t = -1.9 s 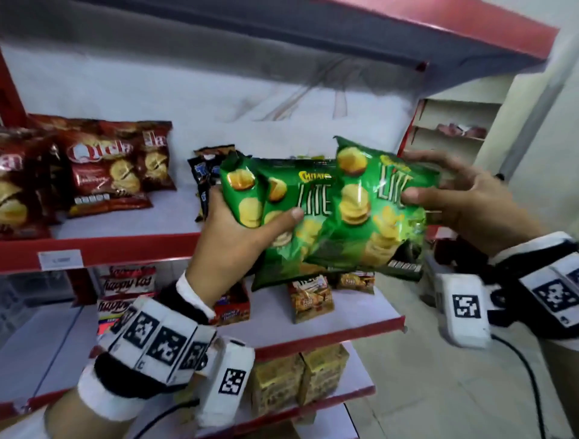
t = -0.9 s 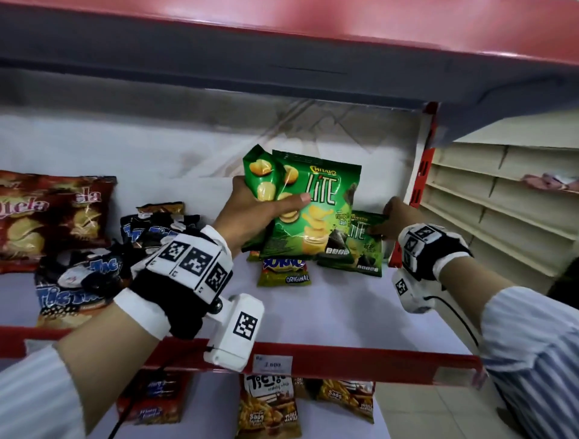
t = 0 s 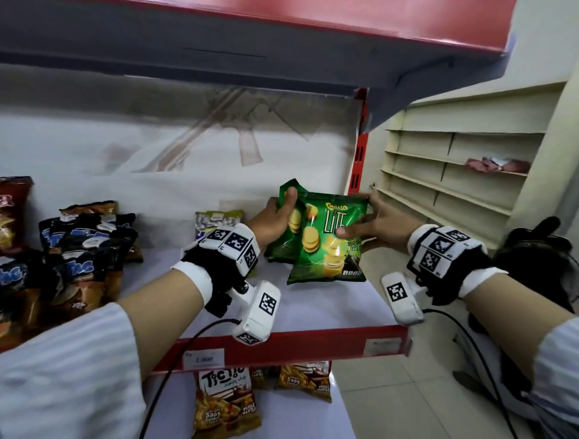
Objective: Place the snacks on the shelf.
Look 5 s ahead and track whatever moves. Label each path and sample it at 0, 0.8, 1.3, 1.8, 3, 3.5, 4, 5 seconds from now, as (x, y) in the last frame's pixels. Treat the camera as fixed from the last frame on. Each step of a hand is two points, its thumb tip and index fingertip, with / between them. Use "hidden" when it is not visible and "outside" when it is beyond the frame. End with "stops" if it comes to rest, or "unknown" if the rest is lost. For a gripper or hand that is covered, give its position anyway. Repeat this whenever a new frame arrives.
green Chitato Lite chip bag: (327, 238) (306, 247) (310, 255) (310, 255) hidden hidden hidden hidden
green Chitato Lite chip bag: (289, 222) (277, 225) (277, 225) (277, 225) hidden hidden hidden hidden
left hand: (292, 183)/(284, 205) (258, 235)/(262, 234) (233, 209)/(231, 219) (176, 247)/(180, 260) outside outside outside outside
right hand: (338, 236)/(342, 201) (310, 244)/(328, 213) (305, 189)/(321, 193) (238, 235)/(233, 241) outside outside outside outside

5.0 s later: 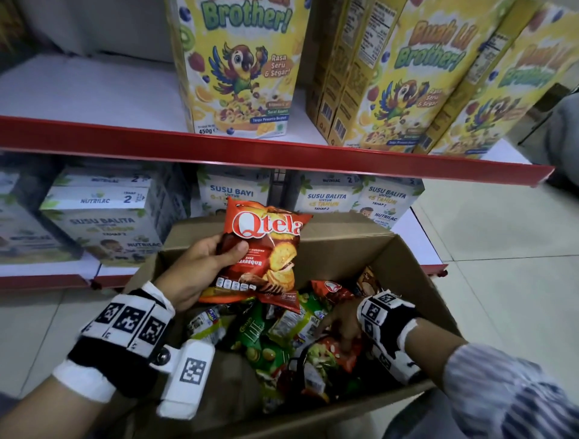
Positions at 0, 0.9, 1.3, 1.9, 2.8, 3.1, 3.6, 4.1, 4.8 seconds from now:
red Qtela chip bag: (260, 255) (227, 229) (235, 236) (218, 279) (216, 275) (236, 259) (235, 251) (243, 250) outside
red Qtela chip bag: (327, 362) (278, 229) (287, 224) (261, 238) (260, 228) (280, 210) (274, 205) (284, 194) outside
red Qtela chip bag: (331, 291) (331, 291) (331, 291) (330, 289) (350, 245) (364, 183) (350, 199) (377, 187) hidden
left hand: (247, 245)/(252, 237) (258, 223)/(236, 203) (263, 234)/(247, 199) (253, 237)/(233, 208) (262, 230)/(227, 199) (280, 204)/(239, 175) (279, 200)/(249, 169) (294, 198)/(263, 165) unknown
right hand: (346, 348)/(316, 335) (314, 224)/(299, 241) (310, 239)/(306, 238) (327, 292)/(338, 281) (368, 255)/(364, 234) (357, 218)/(372, 165) (366, 204)/(389, 158) (380, 195)/(411, 131) outside

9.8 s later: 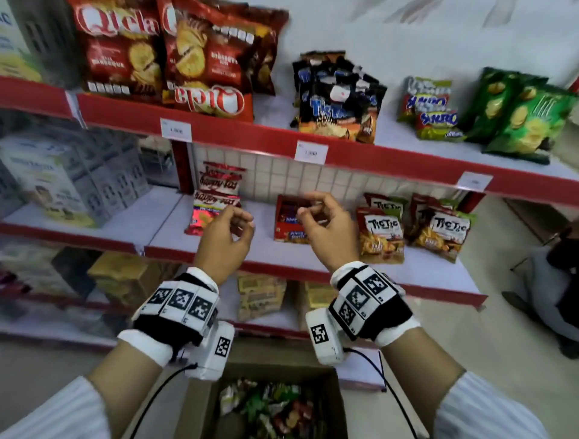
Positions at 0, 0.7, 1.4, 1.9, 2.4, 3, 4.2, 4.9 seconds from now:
red Qtela chip bag: (297, 416) (297, 416) (290, 422) (280, 380) (260, 376) (241, 374) (246, 369) (239, 364)
yellow Sukro peanut packet: hidden hidden (304, 433) (304, 433) hidden hidden (258, 369) (252, 361)
left hand: (249, 220)/(249, 218) (255, 332)/(257, 327) (259, 375)/(261, 372) (260, 365)/(268, 365) (258, 364)/(252, 350) (245, 362)/(237, 343) (251, 364)/(254, 345) (249, 369)/(247, 347)
right hand: (301, 207)/(300, 195) (290, 341)/(285, 332) (291, 406)/(291, 395) (288, 380)/(292, 372) (268, 375)/(273, 376) (277, 402)/(283, 387) (262, 374)/(267, 359) (272, 373)/(275, 377)

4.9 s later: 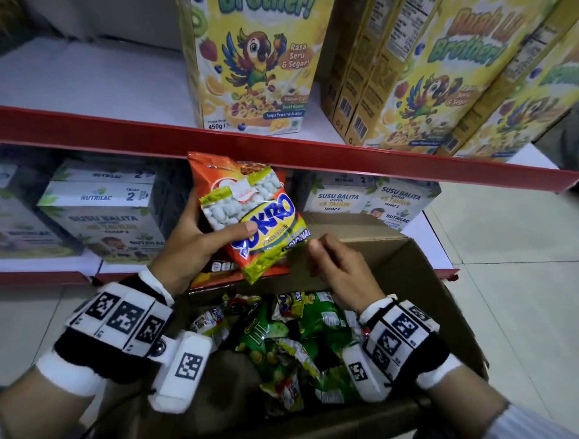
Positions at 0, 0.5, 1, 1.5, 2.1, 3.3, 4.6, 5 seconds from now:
red Qtela chip bag: (222, 204) (211, 225) (212, 231) (259, 209) (294, 183) hidden hidden hidden
yellow Sukro peanut packet: (255, 224) (246, 244) (243, 251) (276, 223) (290, 218) hidden hidden hidden
yellow Sukro peanut packet: (289, 306) (285, 309) (317, 265) (324, 214) (341, 216) hidden hidden hidden
left hand: (253, 235)/(236, 188) (245, 257)/(226, 208) (241, 258)/(221, 214) (283, 224)/(264, 179) (314, 217)/(292, 185) unknown
right hand: (308, 244)/(310, 259) (290, 323)/(283, 294) (331, 264)/(326, 261) (340, 208)/(332, 206) (349, 218)/(353, 200) unknown

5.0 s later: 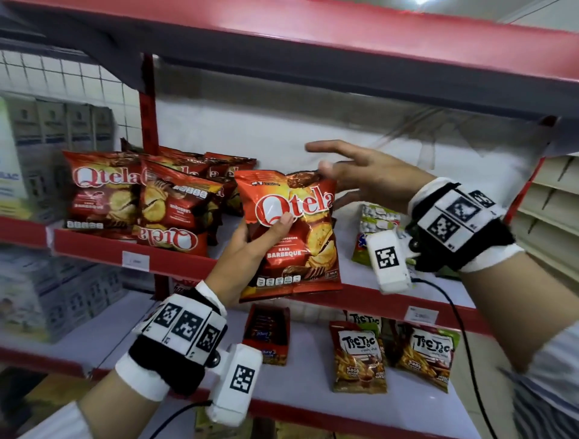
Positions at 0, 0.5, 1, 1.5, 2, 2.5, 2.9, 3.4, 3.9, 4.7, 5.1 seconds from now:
red Qtela chip bag: (289, 234) (217, 136) (73, 156) (99, 192) (110, 193) (105, 200) (77, 197) (91, 203) hidden hidden hidden
left hand: (287, 220)/(283, 204) (148, 181)/(148, 168) (77, 184)/(75, 165) (115, 219)/(97, 188) (112, 219)/(103, 194) (117, 231)/(90, 195) (99, 218)/(89, 206) (201, 303)/(200, 300) (224, 428)/(221, 413) outside outside
right hand: (315, 169)/(303, 151) (242, 105)/(254, 92) (88, 132)/(107, 116) (117, 178)/(139, 157) (165, 158)/(167, 154) (181, 156)/(181, 143) (186, 180)/(182, 165) (269, 301)/(266, 286) outside/(263, 432) outside outside

